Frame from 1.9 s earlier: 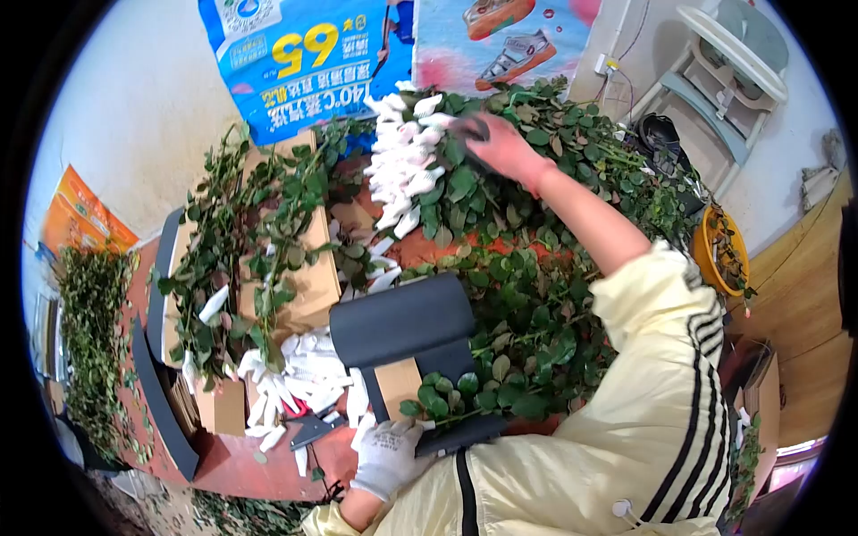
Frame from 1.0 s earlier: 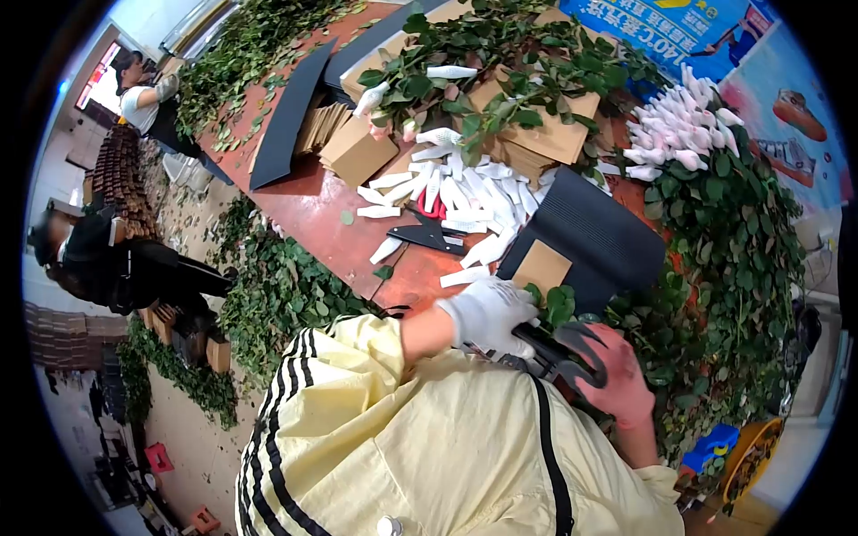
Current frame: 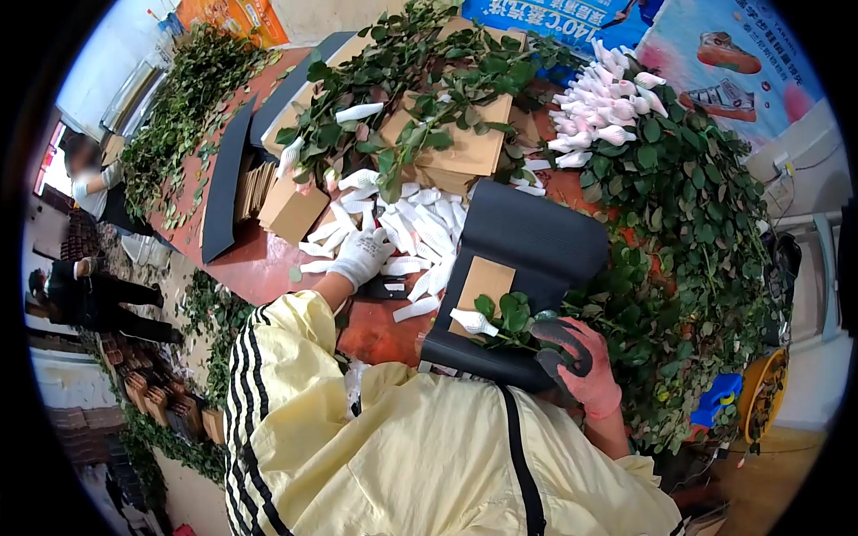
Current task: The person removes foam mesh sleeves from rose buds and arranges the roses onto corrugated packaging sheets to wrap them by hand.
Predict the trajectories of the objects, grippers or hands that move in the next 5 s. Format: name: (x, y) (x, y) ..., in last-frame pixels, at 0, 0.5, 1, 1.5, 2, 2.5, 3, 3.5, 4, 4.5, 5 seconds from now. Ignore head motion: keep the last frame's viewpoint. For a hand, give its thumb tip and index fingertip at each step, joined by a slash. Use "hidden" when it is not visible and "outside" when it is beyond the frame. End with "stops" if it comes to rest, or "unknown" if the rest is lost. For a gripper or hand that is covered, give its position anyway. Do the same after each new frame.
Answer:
red-handled scissors: (386, 248) (408, 253) (593, 288) (679, 204) (688, 195) (681, 193) (513, 309) (404, 282) (326, 261) (326, 261) hidden
bunch of roses with sleeved buds: (690, 158) (690, 158) (690, 158) (690, 158) (690, 158) (690, 158) (690, 158) (690, 158) (707, 180) (746, 164) (707, 182)
left hand: (383, 256)/(385, 252) (425, 310)/(414, 301) (556, 363)/(581, 353) (517, 340)/(524, 310) (517, 352)/(515, 321) (515, 349)/(517, 320) (510, 267)/(517, 243) (316, 251)/(313, 237) (307, 253)/(299, 232) (440, 189)/(464, 155) (592, 211)/(616, 185)
right hand: (555, 368)/(561, 329) (532, 348)/(504, 317) (591, 332)/(581, 303) (687, 197)/(675, 202) (699, 193)/(680, 182) (688, 182)/(680, 187) (542, 342)/(546, 281) (719, 188)/(722, 176) (689, 163)/(688, 144) (762, 165)/(770, 152) (702, 177)/(705, 154)

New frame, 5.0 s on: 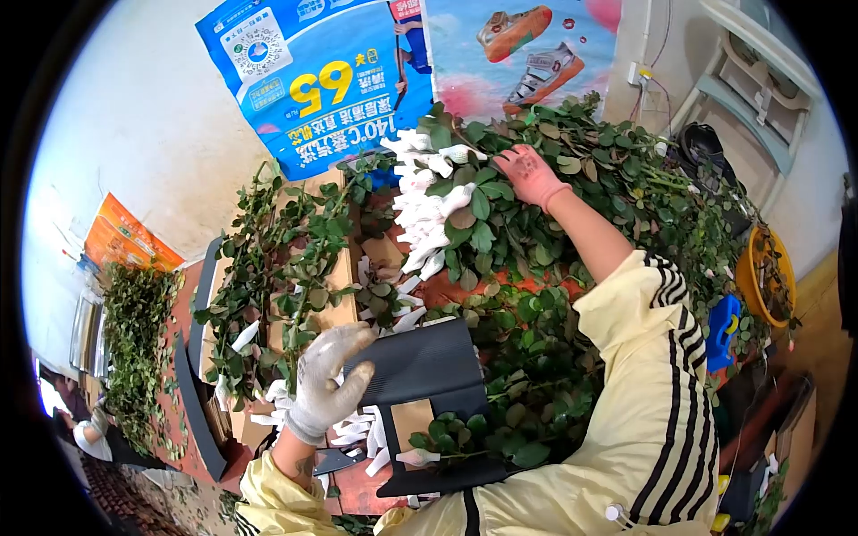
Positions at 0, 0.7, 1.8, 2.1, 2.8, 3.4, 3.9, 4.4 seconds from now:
bunch of roses with sleeved buds: (536, 167) (548, 179) (723, 125) (730, 180) (700, 168) (801, 199) (802, 286) (798, 286)
left hand: (369, 374)/(370, 341) (457, 211)/(458, 187) (497, 222)/(494, 170) (561, 200)/(549, 153) (516, 202)/(503, 151) (485, 186)/(471, 152) (550, 174)/(543, 126) (427, 114)/(437, 94)
right hand: (514, 183)/(500, 160) (520, 189)/(507, 170) (736, 132)/(729, 107) (755, 184)/(743, 158) (694, 169)/(680, 149) unknown

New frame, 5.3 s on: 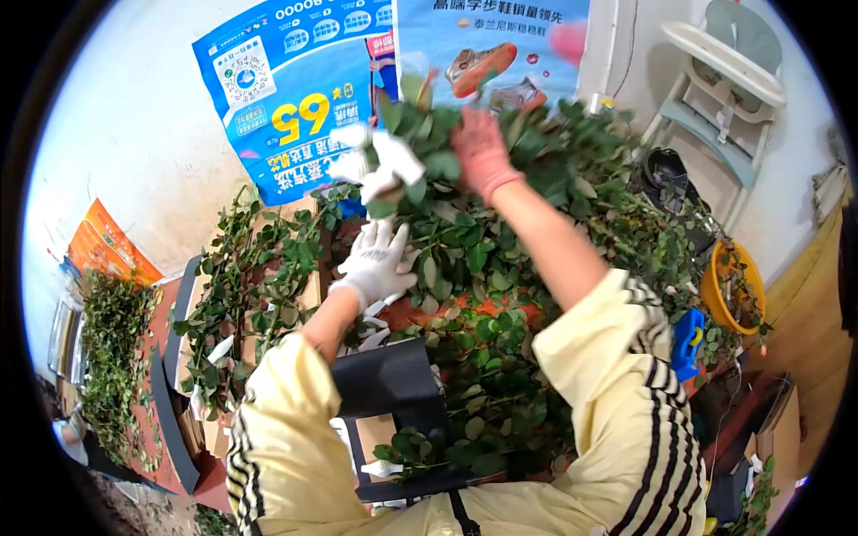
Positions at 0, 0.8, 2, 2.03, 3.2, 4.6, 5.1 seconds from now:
bunch of roses with sleeved buds: (496, 147) (470, 195) hidden hidden hidden hidden hidden
long-stemmed pale pink rose: hidden (461, 225) (476, 195) (478, 191) (660, 153) (737, 214) hidden
white foam mesh sleeve: hidden (402, 238) (425, 193) (434, 186) (709, 182) (813, 310) (803, 419)
left hand: (407, 272)/(403, 226) (403, 256)/(378, 221) (444, 231)/(413, 191) (448, 237)/(419, 195) (521, 249)/(522, 200) (342, 201)/(336, 196) (398, 265)/(386, 205)
right hand: (465, 154)/(462, 130) (452, 217)/(447, 183) (441, 188)/(441, 161) (442, 186)/(442, 158) (684, 167)/(691, 145) (800, 251)/(798, 243) unknown

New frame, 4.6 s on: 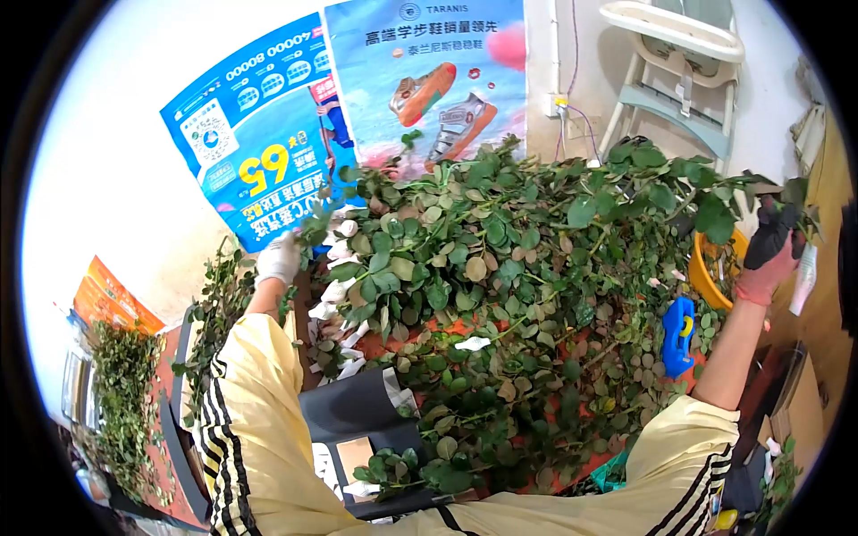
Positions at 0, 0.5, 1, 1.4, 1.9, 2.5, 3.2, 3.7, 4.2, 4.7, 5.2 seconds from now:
long-stemmed pale pink rose: (697, 188) hidden outside outside outside outside hidden hidden hidden hidden hidden
leafy rose with sleeved bud: (526, 322) (526, 322) (526, 322) (526, 322) (526, 322) (526, 322) (526, 322) (526, 322) (526, 322) (520, 331) (649, 157)
white foam mesh sleeve: (804, 277) (786, 434) hidden outside hidden hidden hidden hidden hidden hidden hidden
left hand: (298, 245)/(294, 241) (320, 301)/(305, 250) unknown

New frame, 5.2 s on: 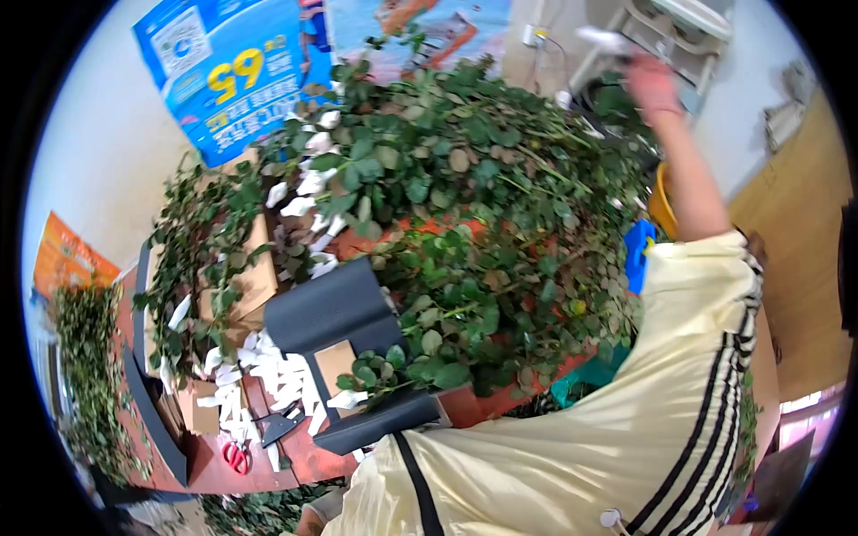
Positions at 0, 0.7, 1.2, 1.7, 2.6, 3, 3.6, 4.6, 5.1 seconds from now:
leafy rose with sleeved bud: (630, 87) (332, 88) hidden hidden hidden hidden hidden hidden hidden
long-stemmed pink rose: hidden hidden (316, 151) (303, 53) (448, 59) outside (368, 300) (337, 324) (330, 323)
white foam mesh sleeve: hidden hidden hidden (246, 42) hidden hidden (302, 338) (331, 342) (307, 331)
left hand: (367, 487)/(368, 483) (312, 469)/(328, 469) (294, 465)/(308, 460) (293, 453)/(308, 447) (246, 361)/(260, 350) (261, 367)/(271, 356) (283, 388)/(285, 361) (282, 397)/(236, 364) (243, 384)/(220, 362)
right hand: (628, 60)/(629, 54) (286, 100)/(277, 95) (283, 167)/(277, 173) (278, 55)/(281, 35) (456, 50)/(449, 33) outside (425, 286)/(383, 271) (395, 306)/(364, 281) (406, 303)/(373, 280)

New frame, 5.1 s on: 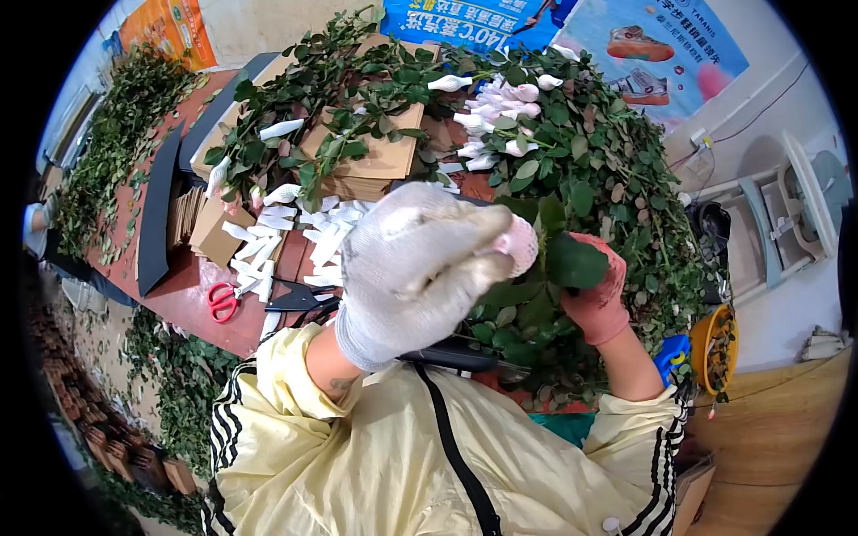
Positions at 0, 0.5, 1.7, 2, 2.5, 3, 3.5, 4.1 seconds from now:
long-stemmed pink rose: (550, 255) (436, 220) (533, 246) (517, 266) (544, 300) (568, 314) (570, 304) (594, 321)
white foam mesh sleeve: (516, 245) (269, 224) hidden hidden hidden hidden hidden hidden
left hand: (483, 254)/(482, 214) (183, 231)/(196, 207) (488, 296)/(481, 215) (501, 310)/(488, 236) (530, 346)/(538, 267) (545, 348)/(572, 304) (557, 347)/(560, 331) (576, 345)/(599, 284)
right hand: (562, 277)/(562, 242) (565, 254)/(564, 216) (565, 271)/(563, 233) (536, 302)/(540, 252) (532, 301)/(546, 256) (538, 307)/(551, 269) (537, 309)/(555, 274) (545, 316)/(564, 264)

